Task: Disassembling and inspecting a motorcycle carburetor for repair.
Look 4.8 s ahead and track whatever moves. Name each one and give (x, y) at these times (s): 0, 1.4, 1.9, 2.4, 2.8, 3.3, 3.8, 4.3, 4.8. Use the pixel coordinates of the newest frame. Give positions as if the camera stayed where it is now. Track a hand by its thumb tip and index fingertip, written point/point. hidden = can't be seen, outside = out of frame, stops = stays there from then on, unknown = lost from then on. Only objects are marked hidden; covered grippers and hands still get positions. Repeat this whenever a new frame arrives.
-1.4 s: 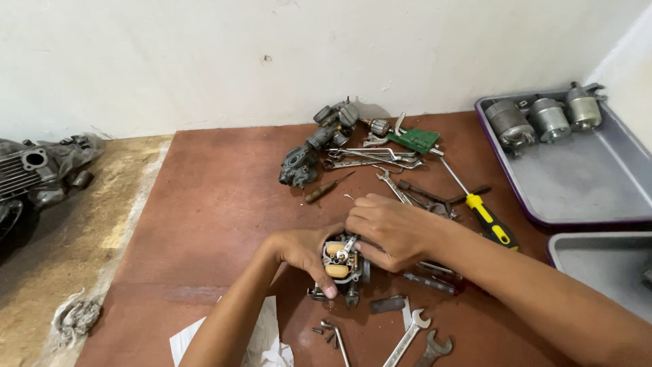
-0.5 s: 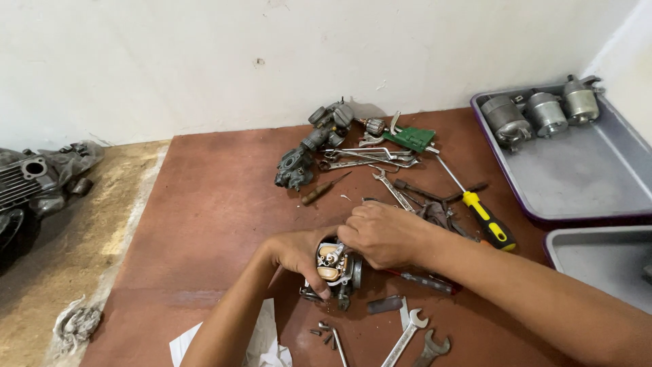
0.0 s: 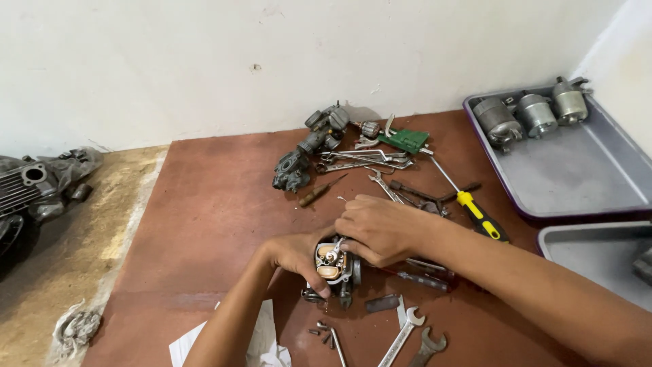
grey float bowl cover: hidden (374, 211) (373, 209) (368, 206) (368, 215) (370, 216) (362, 211) (345, 210) (336, 210)
small silver wrench: (337, 248) (397, 254) (394, 259) stops
left hand: (322, 295)/(351, 239) (318, 291)/(348, 245) (317, 292)/(348, 241) (318, 292)/(347, 239) (314, 285)/(339, 236) (311, 256)/(330, 226) (312, 203)/(336, 226) (313, 208)/(331, 216) (321, 212)/(324, 219)
right hand: (347, 252)/(352, 238) (407, 248)/(410, 239) (379, 231)/(364, 190) (372, 230)/(362, 182) (365, 242)/(364, 191) (371, 244)/(364, 191) (357, 240)/(359, 186) (347, 236)/(342, 186) (343, 230)/(330, 186)

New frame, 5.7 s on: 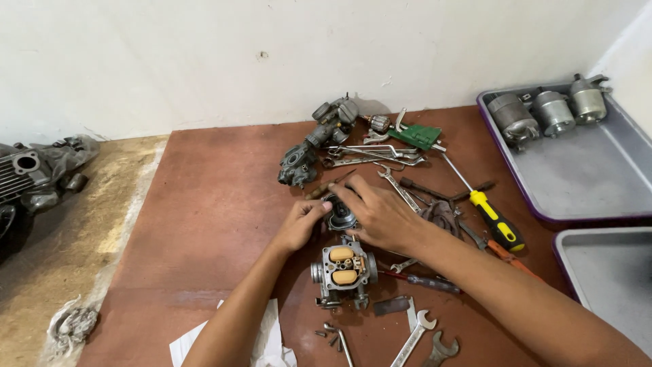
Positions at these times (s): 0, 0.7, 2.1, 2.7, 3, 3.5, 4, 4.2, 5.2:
left hand: (327, 204)/(328, 222) (330, 207)/(326, 228) (324, 203)/(330, 226) (327, 208)/(334, 226) (331, 215)/(328, 230) (336, 218)/(326, 231) (331, 209)/(323, 228) stops
right hand: (348, 234)/(334, 187) (352, 237)/(337, 187) (361, 201)/(345, 188) (344, 216)/(344, 188) (344, 218)/(348, 192) (344, 219)/(348, 194) (345, 220)/(347, 195) (344, 222)/(348, 194) (359, 193)/(352, 198)

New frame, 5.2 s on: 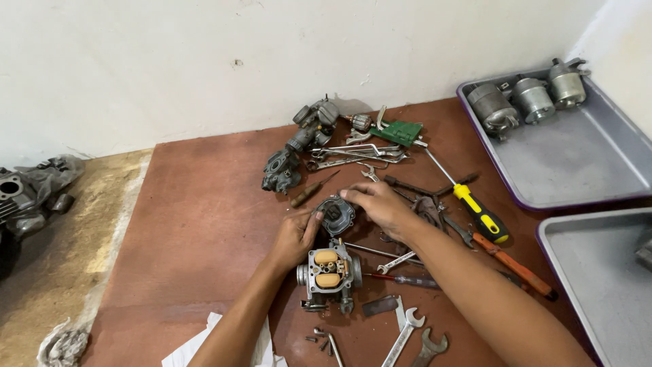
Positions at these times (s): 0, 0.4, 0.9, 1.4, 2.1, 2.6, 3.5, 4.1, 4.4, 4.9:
grey float bowl cover: (335, 215) (340, 217) (340, 205) (344, 211) (338, 245) (327, 263) (327, 267) (327, 263) stops
left hand: (320, 214)/(313, 232) (324, 217)/(327, 221) (297, 202)/(316, 214) (299, 200)/(317, 216) (303, 201)/(315, 219) (305, 201)/(311, 221) (307, 202)/(313, 221) stops
right hand: (343, 194)/(337, 199) (345, 194)/(338, 205) (356, 192)/(346, 190) (364, 214)/(347, 189) (358, 268)/(344, 220) (351, 288)/(330, 243) (353, 294)/(326, 251) (368, 311)/(337, 222) (355, 314)/(330, 218) (361, 300)/(329, 220)

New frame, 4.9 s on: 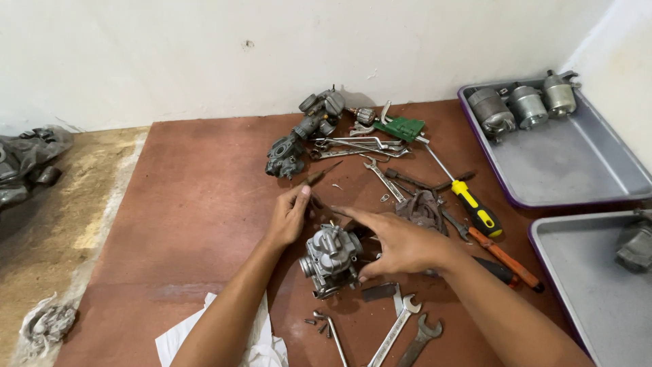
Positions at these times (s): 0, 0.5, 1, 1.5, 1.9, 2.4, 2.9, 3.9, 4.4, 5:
left hand: (307, 187)/(316, 205) (308, 188)/(317, 204) (308, 188)/(317, 205) (309, 189)/(317, 205) (313, 191)/(318, 205) (326, 208)/(347, 220) (314, 242)/(351, 219) (317, 223)/(349, 219) (316, 217)/(349, 217) (313, 202)/(352, 219)
right hand: (364, 284)/(334, 205) (366, 273)/(330, 214) (347, 284)/(323, 218) (348, 275)/(324, 228) (352, 273)/(326, 226) (351, 273)/(327, 217) (362, 280)/(355, 254) (366, 327)/(370, 327) (354, 333)/(357, 330) (342, 338)/(329, 327)

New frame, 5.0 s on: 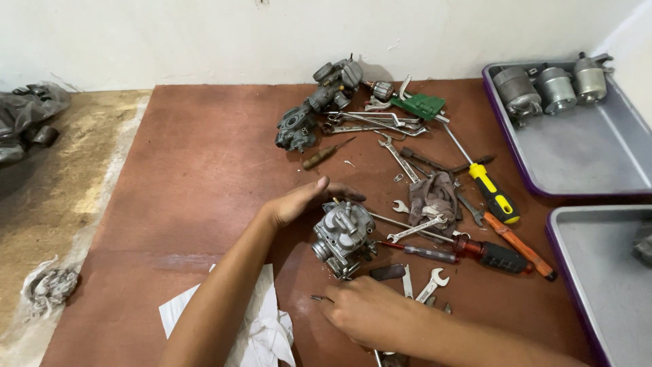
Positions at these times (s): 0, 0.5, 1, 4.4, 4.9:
carburetor body with yellow floats: (344, 244) (344, 244) (344, 244) (355, 233) (353, 235)
left hand: (326, 177)/(363, 199) (326, 178)/(363, 201) (325, 174)/(364, 199) (341, 242)/(347, 209) (337, 246)/(347, 207)
right hand: (347, 319)/(334, 307) (360, 328)/(342, 314) (352, 326)/(325, 306) unknown

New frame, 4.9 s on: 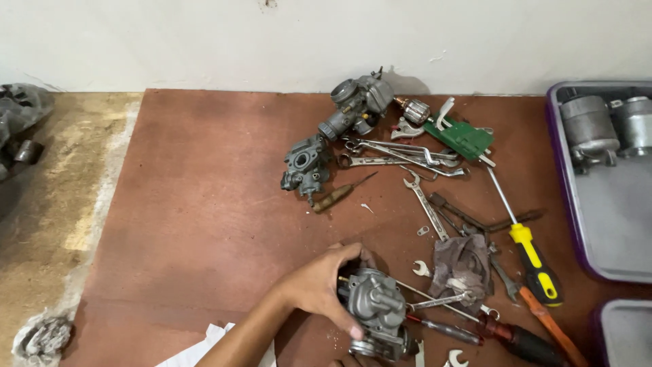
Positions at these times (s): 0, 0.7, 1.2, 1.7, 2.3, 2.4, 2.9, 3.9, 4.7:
carburetor body with yellow floats: (376, 318) (373, 321) (372, 318) (377, 328) (369, 308) stops
grey float bowl cover: (376, 298) (375, 301) (374, 300) (377, 313) (370, 300) stops
small dark screw: hidden hidden hidden (348, 366) (367, 363) (371, 363) (394, 360) (388, 349) (387, 355)
left hand: (357, 336)/(370, 271) (351, 343)/(371, 271) (353, 340)/(367, 269) (367, 353)/(361, 281) (371, 341)/(354, 269) (371, 342)/(354, 268) (372, 343)/(356, 270) stops

